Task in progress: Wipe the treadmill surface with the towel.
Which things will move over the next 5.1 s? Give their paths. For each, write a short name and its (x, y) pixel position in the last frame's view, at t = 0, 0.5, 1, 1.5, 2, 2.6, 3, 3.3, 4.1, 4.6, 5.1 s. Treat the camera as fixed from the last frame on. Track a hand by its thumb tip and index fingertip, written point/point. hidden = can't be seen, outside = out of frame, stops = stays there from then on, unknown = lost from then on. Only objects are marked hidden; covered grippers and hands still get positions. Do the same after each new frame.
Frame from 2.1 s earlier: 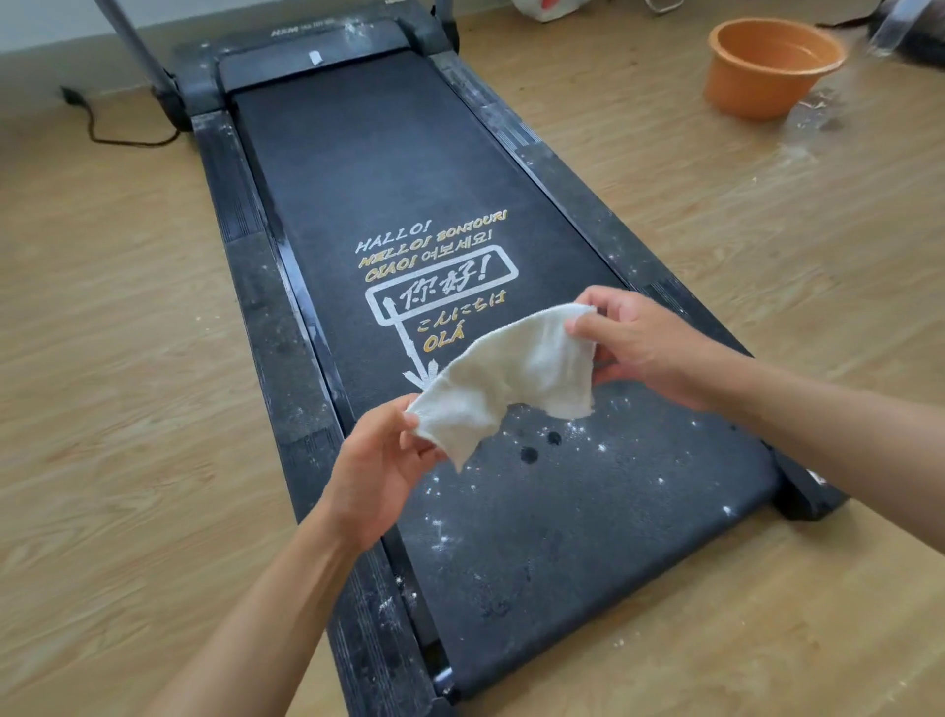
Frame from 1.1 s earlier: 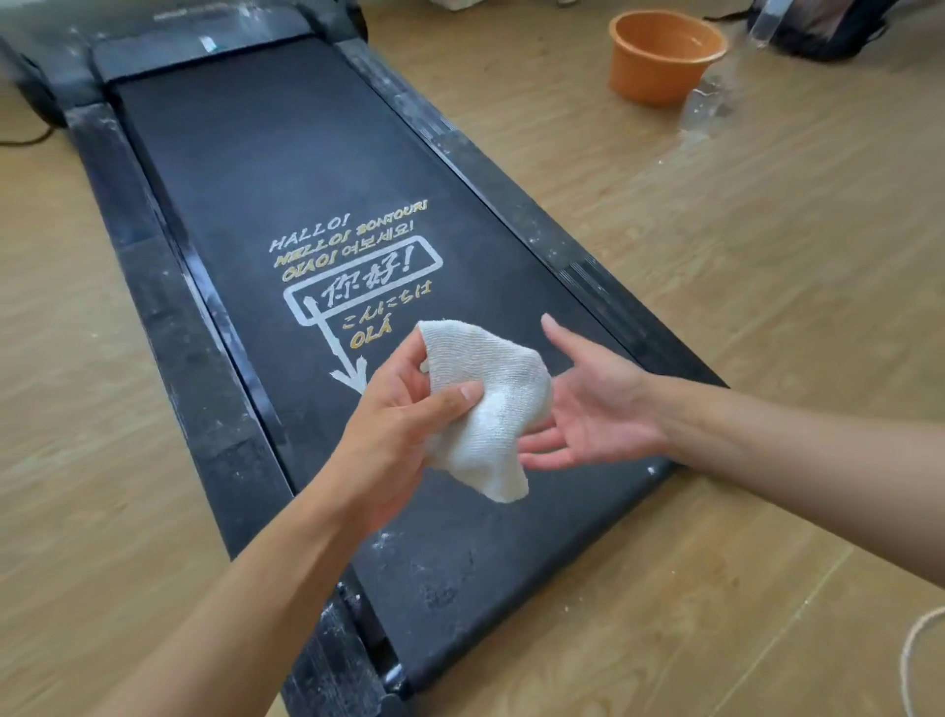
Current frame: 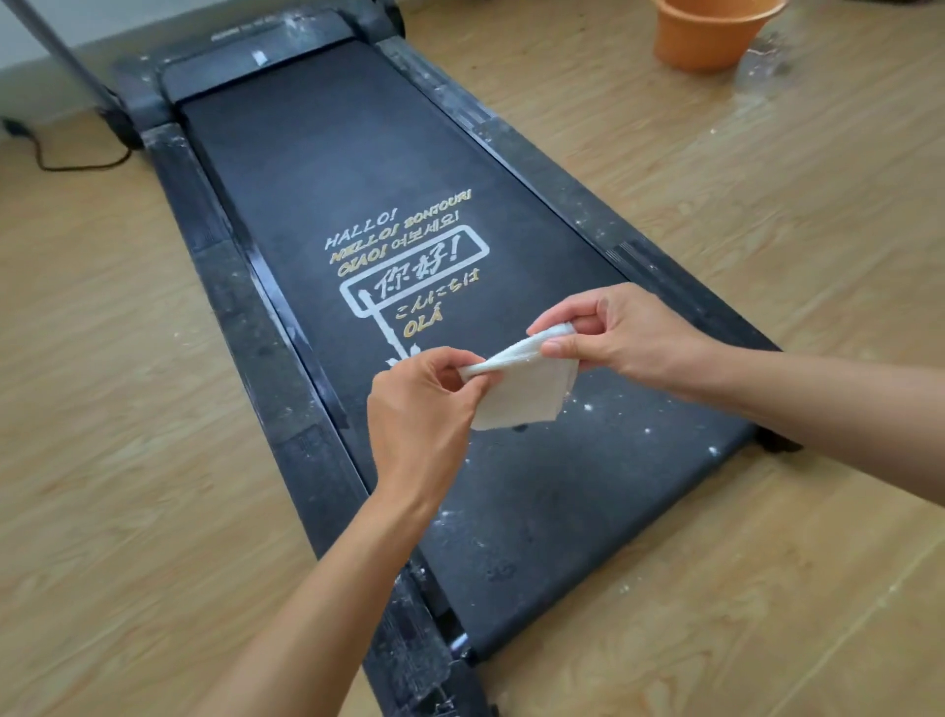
small white towel: (523, 381) (501, 393) (461, 385) (403, 426) (380, 363) (406, 420) (476, 538) (395, 373) (474, 434) (548, 517) (453, 338)
left hand: (495, 368)/(487, 363) (473, 393)/(437, 404) (423, 400)/(436, 383) (399, 483)/(404, 465) (308, 405)/(325, 363) (306, 404)/(293, 350) (298, 388)/(298, 349) (327, 502)/(329, 429) (377, 578)/(376, 495) (404, 589)/(425, 499) (471, 577)/(427, 501)
right hand: (544, 347)/(534, 333) (517, 384)/(511, 358) (489, 362)/(484, 359) (449, 418)/(415, 408) (334, 380)/(352, 336) (377, 430)/(373, 389) (451, 574)/(436, 518) (367, 387)/(363, 350) (433, 460)/(452, 399) (507, 563)/(507, 490) (400, 369)/(422, 318)

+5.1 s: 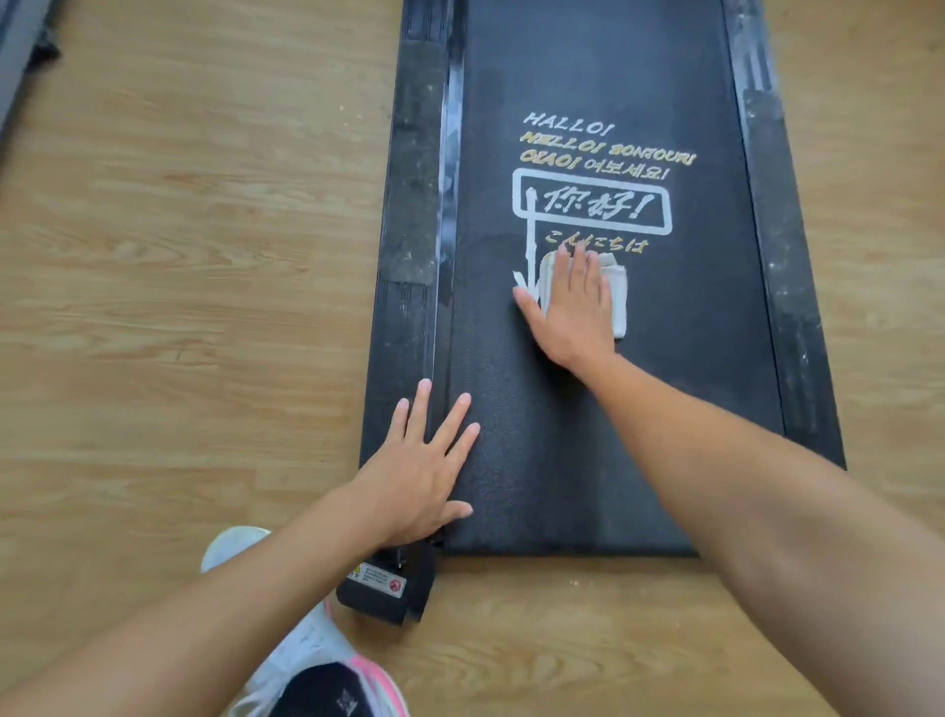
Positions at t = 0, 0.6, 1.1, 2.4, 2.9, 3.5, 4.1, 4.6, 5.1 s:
small white towel: (585, 294) (630, 311) (663, 416) (746, 427) (761, 515) (780, 304) (733, 276) (503, 246) (745, 300)
left hand: (474, 496)/(476, 415) (478, 501)/(479, 412) (450, 530)/(470, 426) (443, 552)/(465, 439) (438, 559)/(455, 442) (479, 502)/(498, 410) (413, 480)/(419, 364) (405, 471)/(404, 359) (412, 450)/(403, 360)
right hand: (523, 289)/(569, 256) (566, 295)/(610, 264) (588, 406)/(634, 362) (686, 436)/(703, 386) (704, 522)/(729, 465) (822, 327)/(804, 311) (693, 281)/(711, 255) (444, 240)/(480, 202) (690, 291)/(731, 269)

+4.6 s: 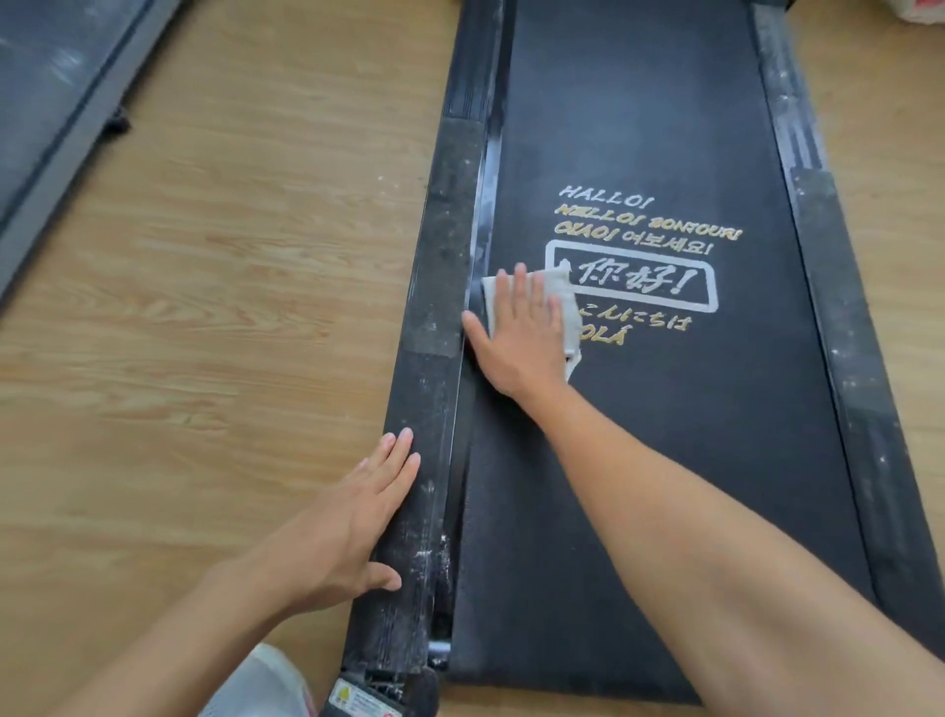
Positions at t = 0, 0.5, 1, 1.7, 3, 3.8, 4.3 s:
small white towel: (533, 318) (806, 389) (542, 399) (540, 408) (843, 567) (840, 577) (501, 568)
left hand: (410, 570)/(418, 439) (420, 545)/(418, 439) (420, 564)/(423, 442) (430, 563)/(425, 440) (359, 515)/(415, 441) (351, 522)/(411, 442) (374, 514)/(413, 438)
right hand: (471, 310)/(510, 271) (742, 377)/(787, 352) (493, 438)/(506, 372) (466, 447)/(501, 379) (761, 547)/(813, 506) (748, 562)/(783, 514) (427, 649)/(456, 547)

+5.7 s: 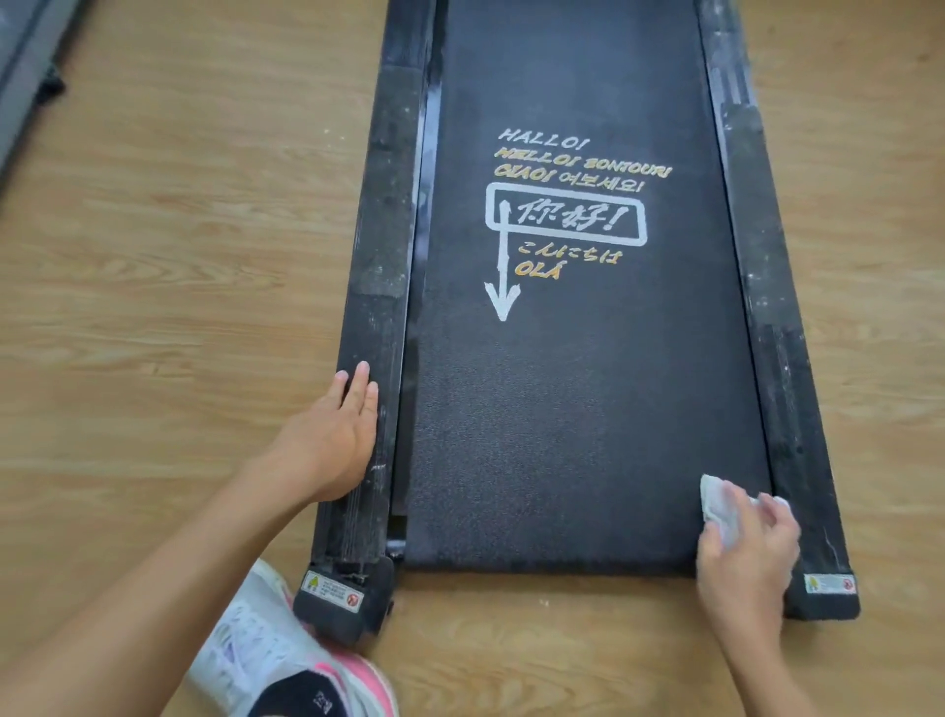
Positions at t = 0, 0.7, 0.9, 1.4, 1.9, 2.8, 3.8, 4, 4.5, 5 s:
small white towel: (732, 514) outside outside outside outside outside (434, 84) (430, 215) (414, 398) (406, 454)
left hand: (336, 426)/(369, 374) (339, 173)/(353, 52) (391, 81)/(380, 4) outside (418, 4)/outside outside (382, 184)/(392, 152) (376, 233)/(386, 185) (358, 300)/(403, 245) (351, 300)/(402, 248)
right hand: (713, 539)/(724, 502) outside outside (437, 23)/(443, 0) outside outside (441, 120)/(438, 83) (448, 260)/(428, 219) (456, 417)/(431, 400) (437, 514)/(415, 463)

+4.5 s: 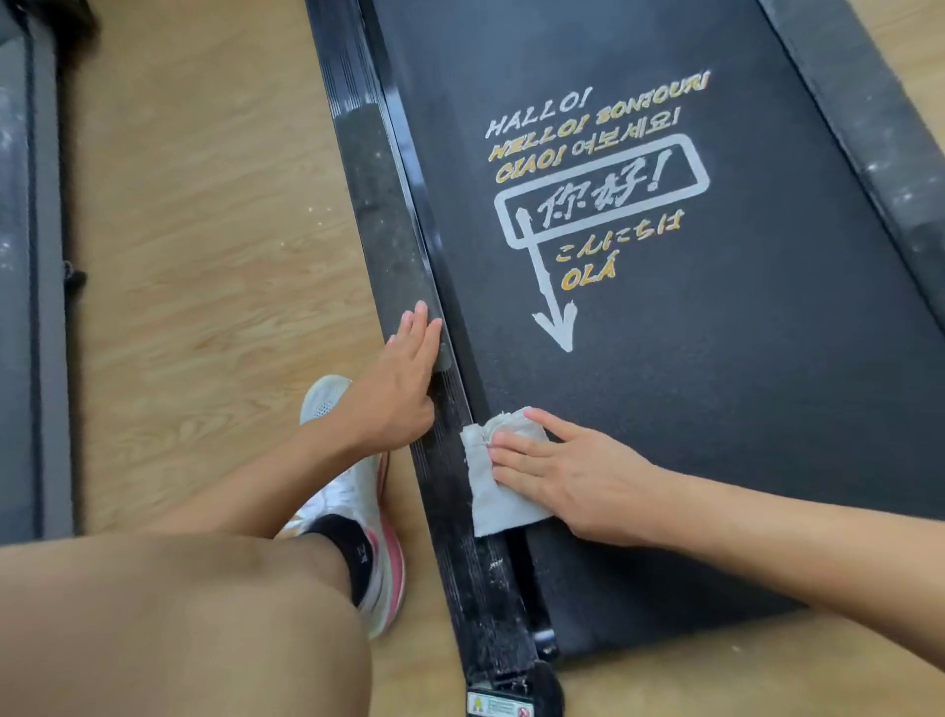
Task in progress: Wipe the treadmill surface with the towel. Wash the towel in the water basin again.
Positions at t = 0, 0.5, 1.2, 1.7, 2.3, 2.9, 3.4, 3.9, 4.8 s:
small white towel: (505, 473) (520, 537) (637, 329) (678, 397) hidden hidden hidden hidden outside
left hand: (409, 392)/(431, 313) (402, 394)/(432, 316) (460, 474)/(456, 324) (486, 415)/(487, 297) unknown
right hand: (558, 485)/(522, 463) (578, 599)/(532, 542) (655, 361)/(653, 338) (710, 379)/(699, 373) unknown

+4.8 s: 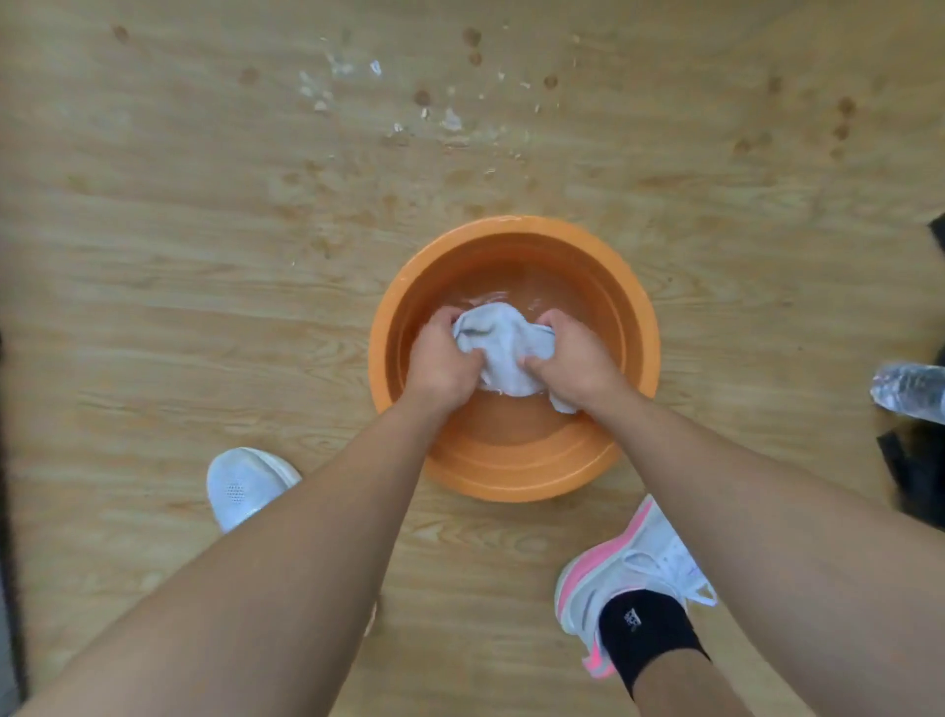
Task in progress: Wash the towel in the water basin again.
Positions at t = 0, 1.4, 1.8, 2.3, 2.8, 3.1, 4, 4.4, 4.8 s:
left hand: (477, 351)/(472, 327) (448, 316)/(443, 353) (489, 380)/(485, 311) (464, 333)/(473, 323) (462, 330)/(491, 345) (467, 322)/(449, 323) (451, 324)/(472, 353) (466, 324)/(492, 364) (482, 330)/(501, 337)
right hand: (521, 358)/(535, 339) (561, 351)/(555, 358) (513, 396)/(522, 343) (509, 358)/(508, 346) (472, 322)/(493, 343) (510, 326)/(530, 331) (490, 336)/(498, 342) (495, 315)/(489, 297) (478, 328)/(485, 337)

